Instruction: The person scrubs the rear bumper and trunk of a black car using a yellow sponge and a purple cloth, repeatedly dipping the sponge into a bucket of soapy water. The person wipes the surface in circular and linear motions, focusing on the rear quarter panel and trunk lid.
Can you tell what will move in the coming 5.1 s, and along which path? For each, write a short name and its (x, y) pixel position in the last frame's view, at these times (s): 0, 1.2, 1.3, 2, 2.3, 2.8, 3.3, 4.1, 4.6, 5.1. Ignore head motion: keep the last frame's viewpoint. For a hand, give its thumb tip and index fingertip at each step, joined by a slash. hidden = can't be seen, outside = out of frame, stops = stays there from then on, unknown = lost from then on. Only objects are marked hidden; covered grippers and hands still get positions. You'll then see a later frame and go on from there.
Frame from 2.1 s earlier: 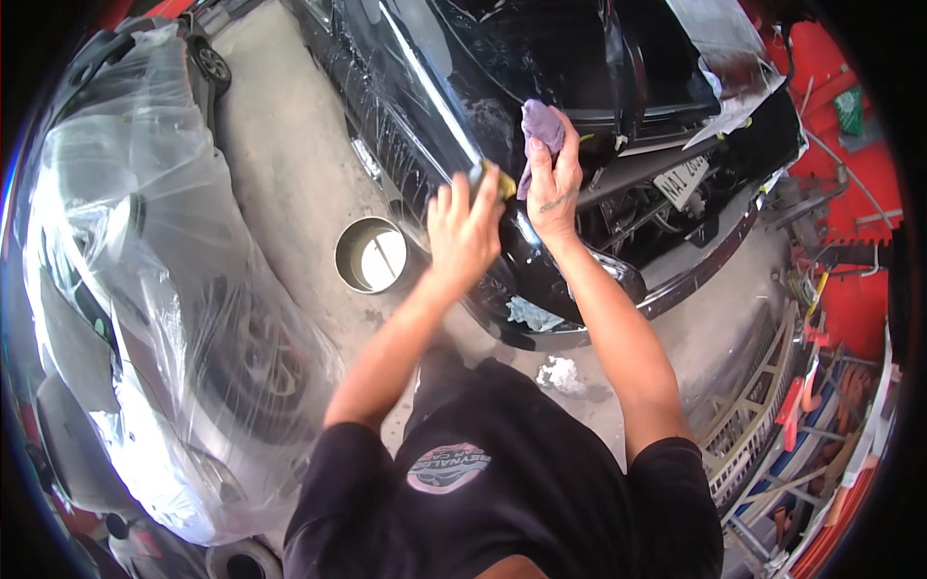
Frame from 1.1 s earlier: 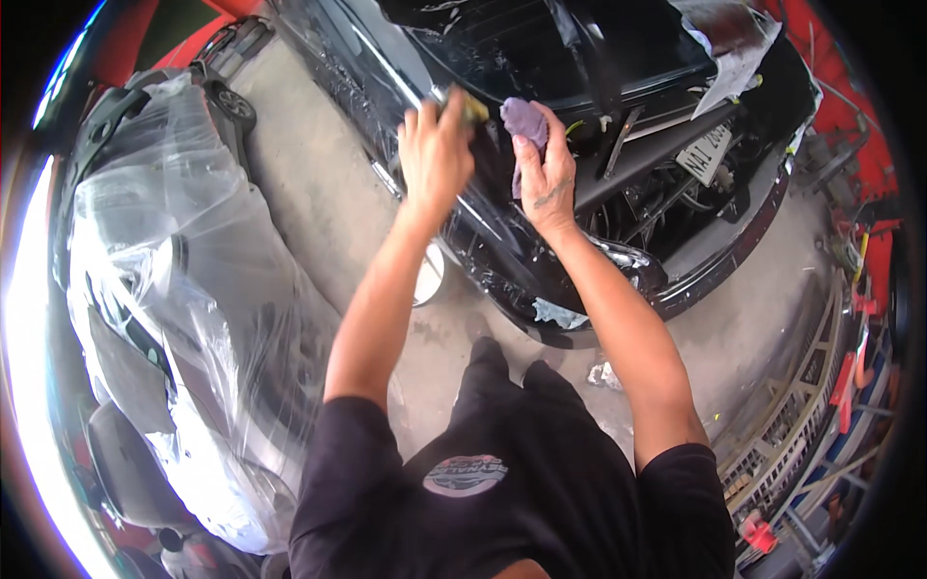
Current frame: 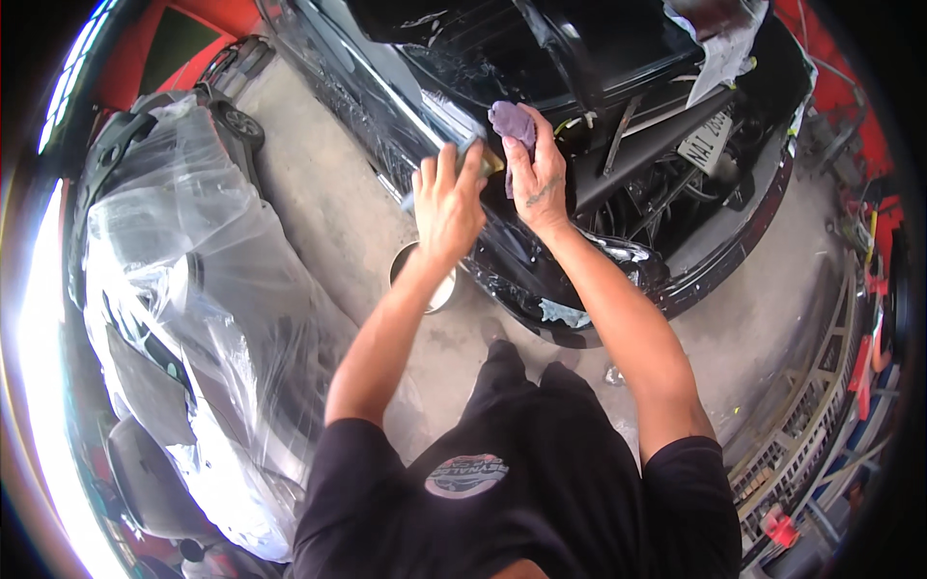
yellow sanding sponge block: (455, 171) (439, 117) (441, 120) (429, 125) (432, 133) (406, 104) (373, 77) (379, 70) (359, 39) (333, 33)
purple cloth: (513, 129) (520, 125) (522, 126) (496, 142) (496, 148) (490, 148) stops
left hand: (477, 171)/(477, 131) (463, 116)/(472, 79) (467, 128)/(474, 90) (444, 129)/(438, 94) (448, 126)/(442, 88) (420, 105)/(424, 73) (396, 79)/(401, 49) (397, 72)/(401, 42) (374, 45)/(376, 16) (354, 31)/(351, 7)
right hand: (512, 133)/(524, 108) (515, 136)/(528, 108) (516, 136)/(530, 108) (500, 158)/(502, 119) (508, 165)/(505, 125) (506, 169)/(498, 126) (501, 170)/(493, 128) (508, 174)/(499, 129) stops

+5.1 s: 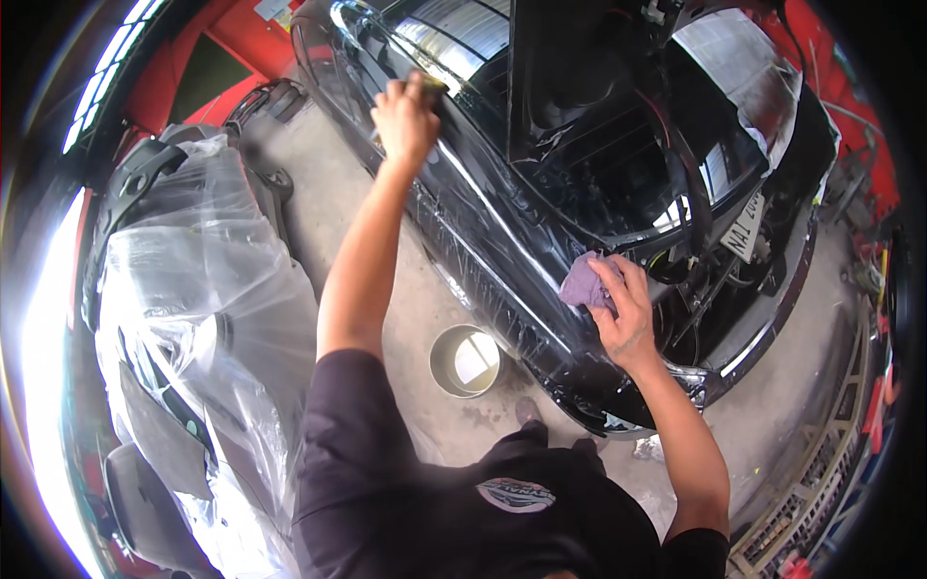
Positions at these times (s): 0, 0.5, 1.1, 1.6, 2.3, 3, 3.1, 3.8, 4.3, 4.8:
yellow sanding sponge block: (411, 109) (420, 125) (499, 215) (475, 181) (484, 182) (429, 140) (387, 99) (433, 123) (428, 102) (417, 77)
purple cloth: (587, 282) (587, 279) (585, 279) (584, 277) (587, 278) (570, 272) (564, 264) (559, 259) stops
left hand: (435, 110)/(432, 81) (442, 124)/(439, 98) (515, 212)/(524, 178) (495, 194)/(503, 158) (495, 184)/(492, 148) (445, 145)/(428, 115) (407, 97)/(389, 74) (442, 120)/(441, 82) (438, 97)/(444, 67) (433, 78)/(436, 48)
right hand: (598, 307)/(595, 262) (600, 304)/(594, 259) (596, 302)/(591, 259) (596, 302)/(592, 257) (594, 300)/(589, 257) (579, 297)/(559, 251) (578, 290)/(553, 245) (574, 288)/(548, 244) stops

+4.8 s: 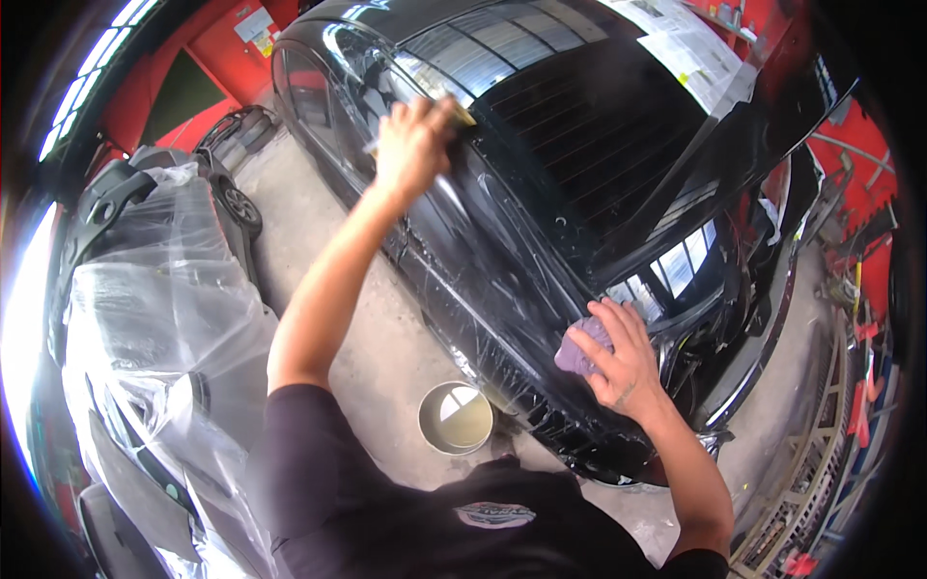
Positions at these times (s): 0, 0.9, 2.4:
yellow sanding sponge block: (423, 132) (420, 133) (372, 102)
left hand: (440, 133)/(447, 98) (441, 137)/(450, 108) (400, 96)/(399, 68)

